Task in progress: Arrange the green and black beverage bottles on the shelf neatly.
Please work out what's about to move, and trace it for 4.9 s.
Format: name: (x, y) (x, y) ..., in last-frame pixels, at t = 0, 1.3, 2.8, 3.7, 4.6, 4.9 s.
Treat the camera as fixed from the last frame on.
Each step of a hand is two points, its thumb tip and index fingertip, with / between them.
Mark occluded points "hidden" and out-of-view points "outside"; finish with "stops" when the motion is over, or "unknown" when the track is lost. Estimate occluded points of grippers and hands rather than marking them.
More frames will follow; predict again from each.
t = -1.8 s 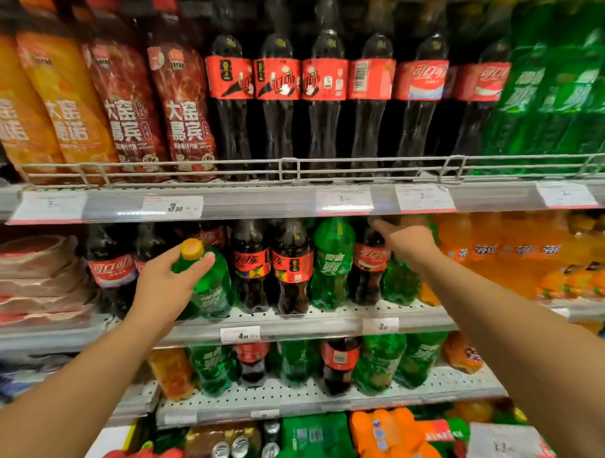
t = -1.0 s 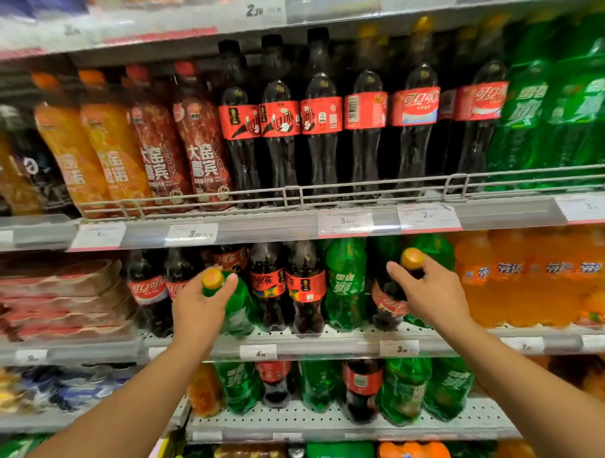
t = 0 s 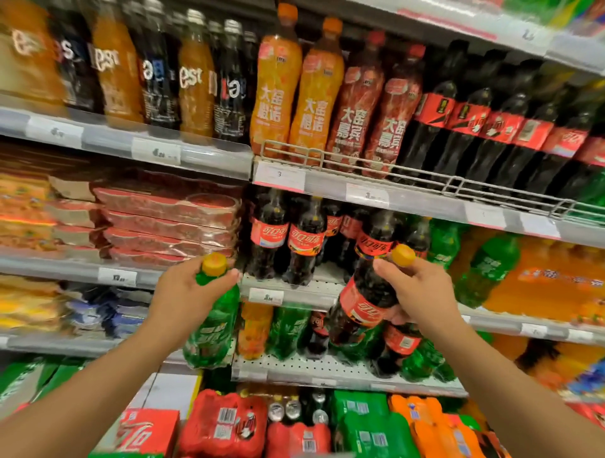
green Sprite bottle with yellow cap: (214, 315) (243, 320) (513, 341) (493, 270) (471, 268) (474, 269)
Coca-Cola bottle with yellow cap: (364, 302) (337, 250) (354, 245) stops
left hand: (238, 269)/(236, 271) (265, 287)/(261, 283) (534, 304)/(527, 310) (416, 245)/(440, 204) stops
right hand: (376, 263)/(379, 269) (341, 201)/(351, 223) (490, 348)/(502, 316) (482, 265)/(500, 252) (470, 241)/(479, 236) (476, 245)/(486, 241)

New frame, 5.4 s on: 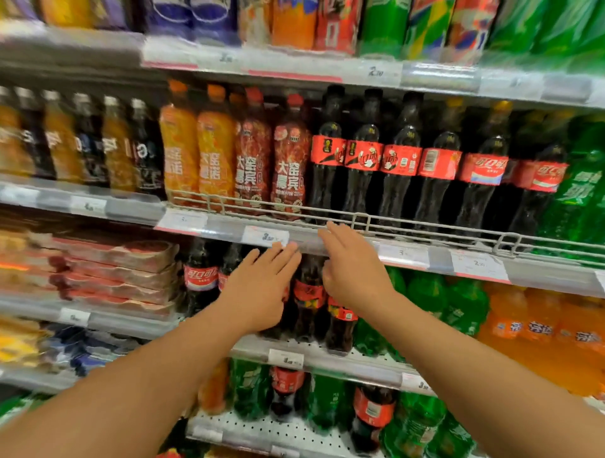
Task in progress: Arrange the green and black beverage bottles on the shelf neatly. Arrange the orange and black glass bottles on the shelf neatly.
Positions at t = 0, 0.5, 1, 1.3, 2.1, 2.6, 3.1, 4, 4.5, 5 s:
black est cola glass bottle: (35, 136) (35, 136) (35, 136) (35, 136) (35, 136) (35, 136) (35, 136) (13, 137) (16, 138) outside
orange est soda glass bottle: (118, 145) (118, 145) (118, 145) (118, 145) (118, 145) (118, 145) (118, 145) (130, 154) (130, 154) (87, 138)
left hand: (281, 292)/(299, 247) (108, 270)/(122, 223) (45, 265)/(54, 216) (43, 249)/(53, 202) (53, 236)/(63, 196) (42, 233)/(66, 198) (21, 100)/(16, 66) (15, 94)/(15, 75) (13, 95)/(22, 89) outside
right hand: (327, 265)/(321, 233) (263, 262)/(273, 252) (139, 244)/(158, 205) (140, 240)/(162, 206) (105, 223)/(123, 193) (104, 221)/(118, 187) (111, 226)/(114, 186) (90, 89)/(116, 79) (95, 112)/(104, 95) (42, 87)/(56, 86)

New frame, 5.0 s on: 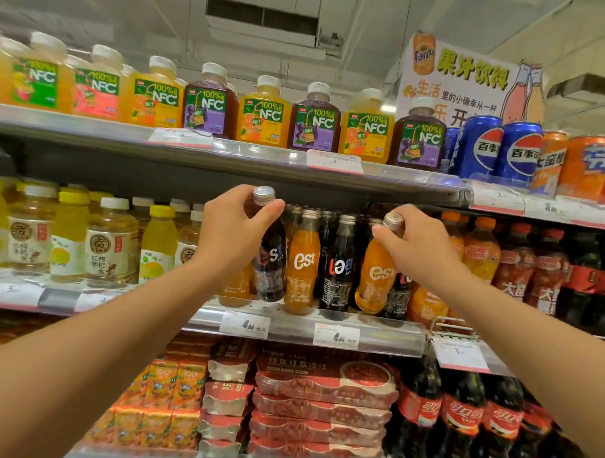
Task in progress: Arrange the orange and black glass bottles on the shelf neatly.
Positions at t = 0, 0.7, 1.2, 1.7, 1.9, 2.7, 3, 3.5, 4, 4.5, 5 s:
black est cola glass bottle: (269, 248) (157, 337) (151, 341) (169, 345) (189, 345) (383, 269) (383, 261) (370, 269) stops
orange est soda glass bottle: (379, 267) (272, 256) (277, 257) (272, 259) stops
left hand: (281, 199)/(272, 196) (193, 270)/(173, 288) (179, 278)/(173, 283) (197, 280)/(186, 293) (222, 277)/(204, 288) (293, 354)/(293, 307) (269, 383)/(282, 331) (267, 351)/(289, 309) (261, 365)/(291, 315) (264, 352)/(289, 309) (268, 359)/(288, 311)
right hand: (375, 223)/(385, 222) (257, 207)/(269, 205) (264, 209)/(283, 208) (259, 215)/(282, 191) (211, 295)/(226, 260) (375, 236)/(388, 236) (377, 227)/(389, 226) (362, 235)/(387, 226) (366, 228)/(380, 242) (368, 235)/(385, 238) (321, 364)/(310, 318)

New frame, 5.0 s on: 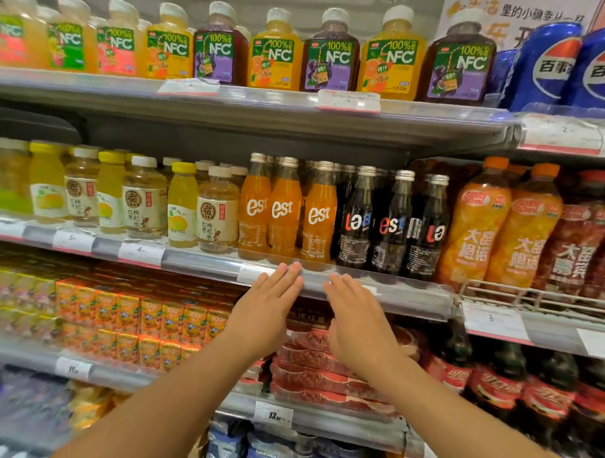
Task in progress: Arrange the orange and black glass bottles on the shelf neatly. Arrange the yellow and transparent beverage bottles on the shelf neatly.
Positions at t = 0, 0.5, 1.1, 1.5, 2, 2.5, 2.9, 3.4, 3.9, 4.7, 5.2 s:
clear drink bottle with white cap and cream label: (85, 189) (85, 189) (85, 189) (85, 189) (85, 189) (85, 189) (85, 189) (85, 189) (85, 189) (68, 189) (74, 191)
yellow juice bottle with yellow cap: (182, 205) (182, 205) (182, 205) (182, 205) (182, 205) (182, 205) (182, 205) (182, 205) (182, 205) (182, 205) (204, 211)
left hand: (282, 310)/(302, 265) (238, 315)/(257, 265) (118, 287)/(142, 244) (126, 290)/(137, 242) (62, 277)/(76, 230) (46, 261)/(71, 229) (22, 177)/(28, 141) (45, 164)/(51, 137) (67, 164)/(67, 132) (80, 159)/(65, 143) (80, 163)/(83, 140)
right hand: (333, 318)/(324, 273) (325, 318)/(323, 274) (250, 311)/(263, 275) (161, 286)/(175, 249) (171, 307)/(185, 272) (166, 303)/(180, 280) (89, 263)/(108, 238) (97, 265)/(115, 239) (96, 268)/(114, 238) (92, 267)/(110, 242) (169, 163)/(197, 140)

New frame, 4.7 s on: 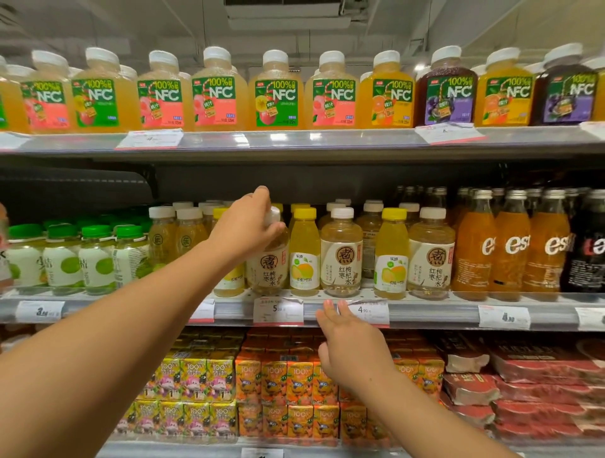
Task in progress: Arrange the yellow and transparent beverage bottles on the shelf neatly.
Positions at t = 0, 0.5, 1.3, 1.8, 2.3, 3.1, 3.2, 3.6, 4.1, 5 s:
clear drink bottle with white cap and cream label: (268, 255) (269, 256) (262, 242) (183, 296) (181, 315) (254, 305) (273, 305) (345, 289) (396, 231) (383, 253)
yellow juice bottle with yellow cap: (391, 254) (390, 255) (385, 231) (266, 230) (269, 253) (260, 239) stops
left hand: (285, 221)/(271, 206) (288, 225)/(272, 199) (271, 201)/(253, 174) (197, 243)/(185, 213) (193, 264)/(183, 234) (268, 256)/(256, 228) (287, 254)/(274, 226) (364, 231)/(340, 196) (294, 365)/(312, 318) (291, 363)/(309, 317)
right hand: (323, 340)/(316, 307) (384, 212)/(396, 184) (365, 201)/(381, 177) (242, 196)/(265, 180) (246, 216)/(273, 197) (268, 243)/(265, 208) (266, 275)/(270, 230) (324, 282)/(337, 248) (375, 217)/(397, 195) (369, 242)/(393, 202)

